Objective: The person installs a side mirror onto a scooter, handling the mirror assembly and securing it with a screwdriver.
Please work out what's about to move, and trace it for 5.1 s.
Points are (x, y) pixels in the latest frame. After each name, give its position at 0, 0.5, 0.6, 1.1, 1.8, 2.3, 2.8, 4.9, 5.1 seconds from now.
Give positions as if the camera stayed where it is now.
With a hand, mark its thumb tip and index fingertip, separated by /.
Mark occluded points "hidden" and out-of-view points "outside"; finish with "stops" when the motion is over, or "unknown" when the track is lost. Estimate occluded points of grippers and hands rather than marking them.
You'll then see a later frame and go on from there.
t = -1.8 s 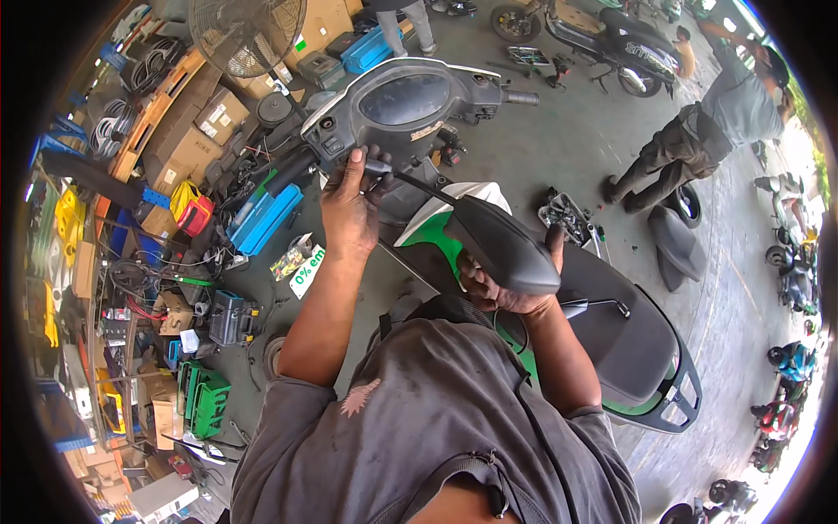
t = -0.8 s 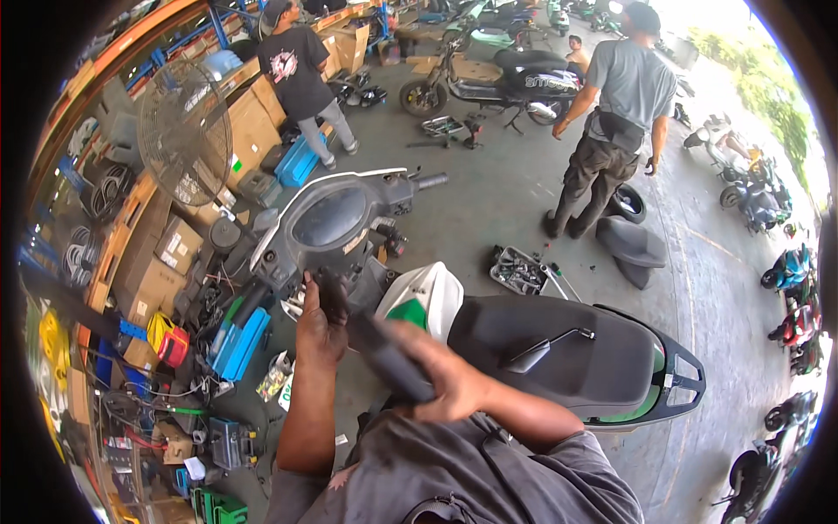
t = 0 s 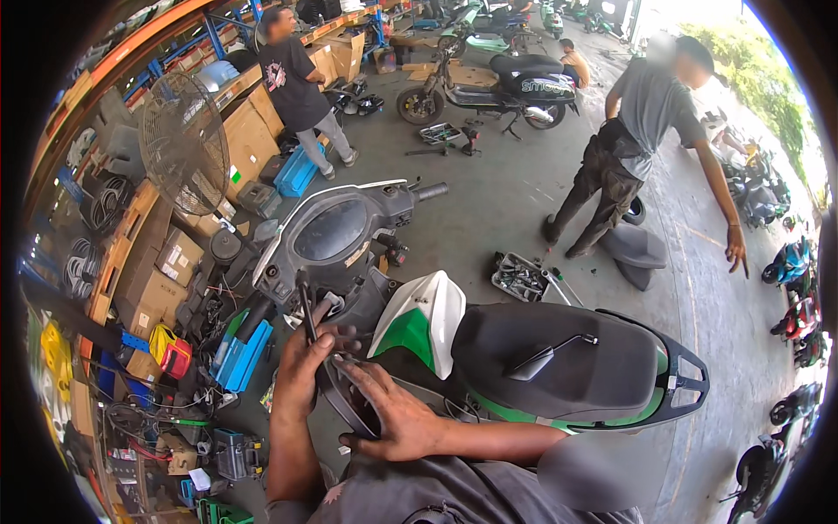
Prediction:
black side mirror: (346, 393) (355, 260) (349, 251) (337, 271) (305, 271) (250, 300) (247, 197) (198, 303) (196, 240)
left hand: (314, 325)/(329, 311) (280, 263)/(283, 231) (281, 261)/(287, 233) (294, 273)/(303, 254) (286, 268)/(292, 256) (288, 268)/(295, 257) (293, 266)/(303, 259) (206, 325)/(186, 277) (171, 252)/(167, 238)
right hand: (352, 440)/(346, 360) (372, 284)/(374, 234) (357, 270)/(364, 225) (325, 287)/(345, 250) (302, 283)/(279, 244) (198, 331)/(184, 314) (215, 182)/(232, 176) (284, 305)/(293, 277) (296, 286)/(300, 257)

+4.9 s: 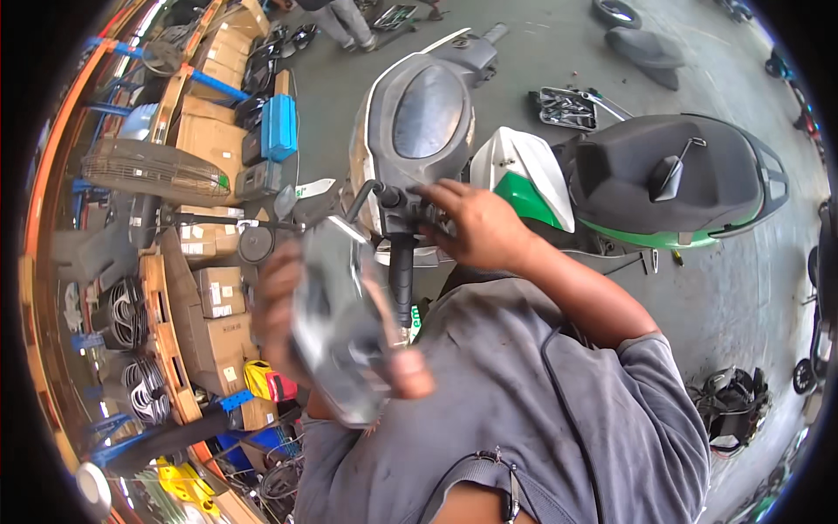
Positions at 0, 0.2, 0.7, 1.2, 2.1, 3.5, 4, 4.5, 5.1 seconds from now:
black side mirror: (340, 317) (243, 240) (470, 114) (564, 220) (547, 92) (329, 317) (289, 75) (330, 309) (394, 53)
left hand: (382, 339)/(286, 293) (221, 283)/(202, 273) (450, 127)/(473, 47) (612, 265)/(551, 190) (592, 125)/(558, 77) (290, 362)/(245, 279) (263, 57)/(261, 51) (336, 366)/(284, 345) outside/(393, 1)
right hand: (428, 232)/(419, 188) (431, 197)/(413, 158) (411, 214)/(394, 178) (407, 208)/(377, 168) (425, 231)/(398, 193) (406, 216)/(391, 181) (392, 212)/(380, 178) (403, 215)/(390, 181) (381, 214)/(374, 177)

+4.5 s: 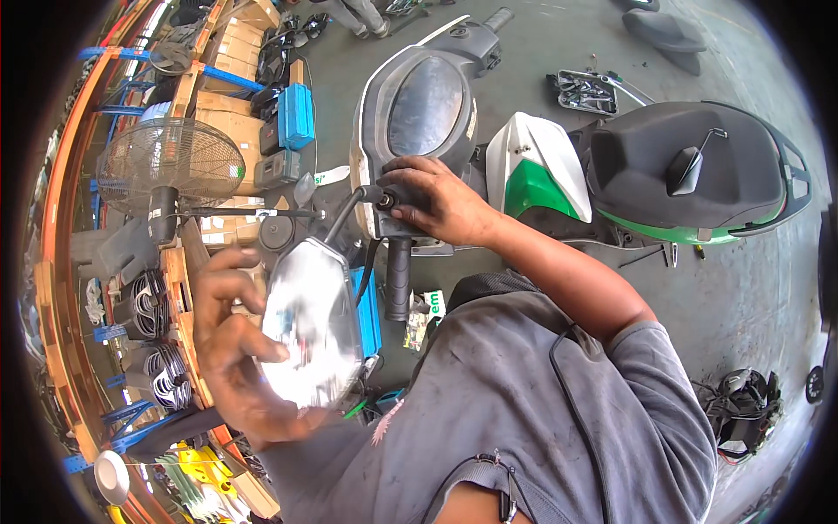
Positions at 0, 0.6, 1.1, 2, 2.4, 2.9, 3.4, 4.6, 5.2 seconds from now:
black side mirror: (312, 325) (372, 55) (237, 256) (272, 290) (238, 126) (434, 98) (259, 266) (239, 175) (256, 159)
left hand: (315, 378)/(272, 357) outside (207, 293)/(150, 246) (236, 382)/(227, 339) (199, 119)/(205, 118) (502, 166)/(472, 101) (219, 337)/(203, 305) (175, 221)/(189, 176) (199, 209)/(237, 155)
right hand: (399, 216)/(385, 181) (378, 215)/(369, 178) (386, 212)/(377, 175) (406, 207)/(386, 170) (396, 218)/(382, 153) (390, 234)/(380, 162) (449, 176)/(438, 131) (376, 186)/(371, 164) (376, 178)/(377, 159)

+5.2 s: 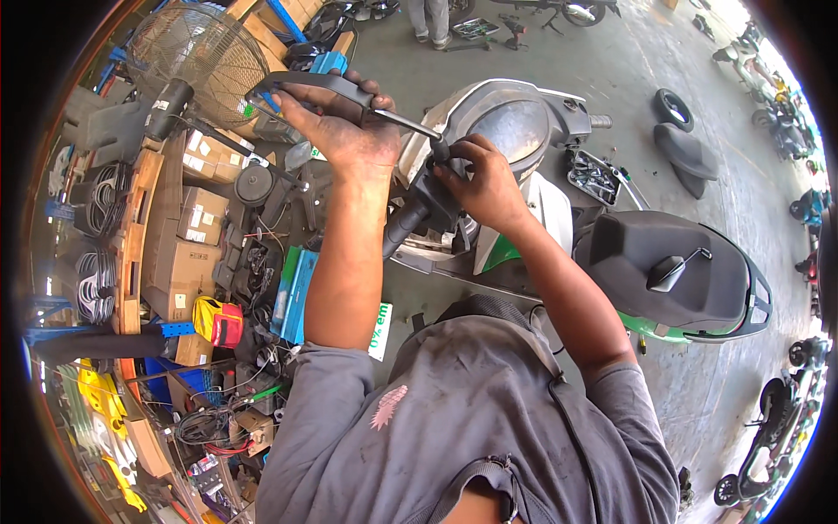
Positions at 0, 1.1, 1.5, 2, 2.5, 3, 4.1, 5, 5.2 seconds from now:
black side mirror: (321, 96) (388, 220) (420, 240) (470, 342) (389, 333) (623, 336) stops
black side mirror: (666, 272) (666, 272) (666, 272) (666, 272) (666, 272) (675, 265) (646, 197) (581, 69) (581, 59)
scooter handlebar with dashboard: (505, 134) (512, 130) (511, 119) (510, 149) (507, 145) (477, 145) (501, 161) (507, 165) (507, 165)
left hand: (264, 105)/(331, 77) (423, 234)/(377, 142) (414, 222)/(423, 225) (441, 246)/(450, 247) (437, 275)/(444, 286) (464, 283)/(473, 303) (486, 131)/(465, 99) (507, 71)/(507, 58) (505, 72)/(504, 61)
right hand: (442, 174)/(448, 158) (467, 158)/(462, 139) (427, 178)/(417, 167) (458, 292)/(400, 206) (391, 319)/(379, 237) (636, 257)/(665, 245) (663, 181)/(598, 130) (619, 82)/(591, 41) (628, 76)/(606, 40)

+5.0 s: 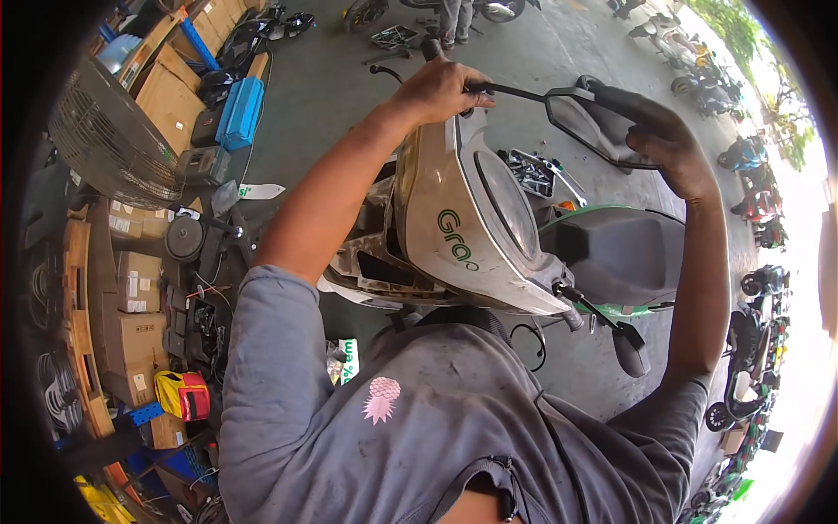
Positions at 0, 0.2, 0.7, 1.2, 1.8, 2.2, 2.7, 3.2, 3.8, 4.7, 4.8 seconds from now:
black side mirror: (600, 126) (596, 113) (563, 143) (316, 130) (501, 22) (593, 112) (490, 131) (472, 60) (461, 139) (411, 7) outside
left hand: (494, 107)/(489, 89) (491, 107)/(485, 92) (471, 110)/(476, 99) (470, 109)/(479, 92) (475, 99)/(482, 92) (468, 96)/(478, 91) (478, 102)/(488, 93) (477, 100)/(479, 92) (503, 114)/(489, 92) outside outside
right hand: (633, 141)/(605, 93) (633, 128)/(616, 90) (611, 194)/(588, 166) (323, 120)/(307, 101) outside (663, 115)/(652, 85) (474, 191)/(471, 179) outside (500, 269)/(477, 207) (481, 148)/(476, 162) (497, 138)/(489, 159)

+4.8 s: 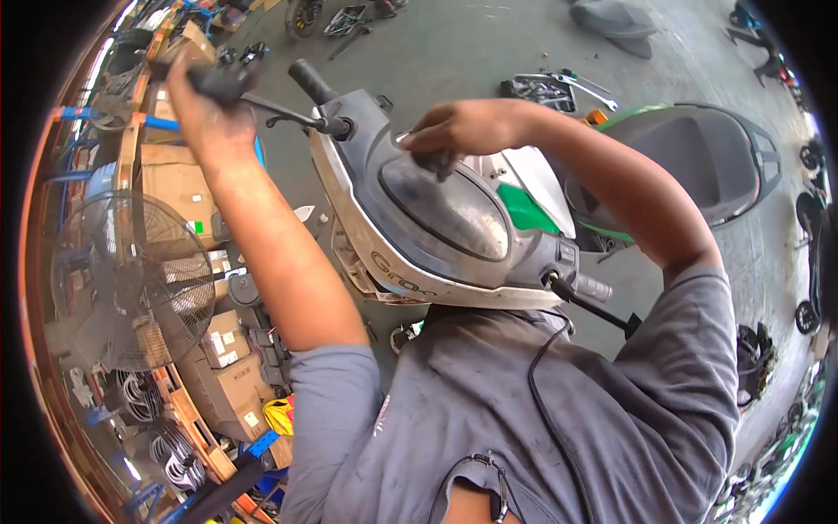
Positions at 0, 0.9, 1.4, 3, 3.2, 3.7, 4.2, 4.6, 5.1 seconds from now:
black side mirror: (209, 81) (300, 69) (214, 104) outside (453, 4) (291, 261) (205, 176) (230, 50) outside
scooter handlebar with dashboard: (443, 210) (445, 207) (447, 213) (467, 195) (464, 199) (349, 211) (432, 214) (435, 214) (439, 209)
left hand: (181, 55)/(195, 54) (400, 211)/(336, 183) (422, 206)/(341, 179) (391, 226)/(385, 216) (393, 235)/(387, 223) (396, 246)/(336, 227) (166, 229)/(166, 182) (191, 9)/(221, 33) (526, 28)/outside
right hand: (399, 142)/(418, 155) (284, 82)/(270, 74) (281, 149)/(234, 141) outside outside (354, 345)/(294, 320) (358, 126)/(345, 112) (375, 117)/(351, 108) (358, 161)/(344, 126)

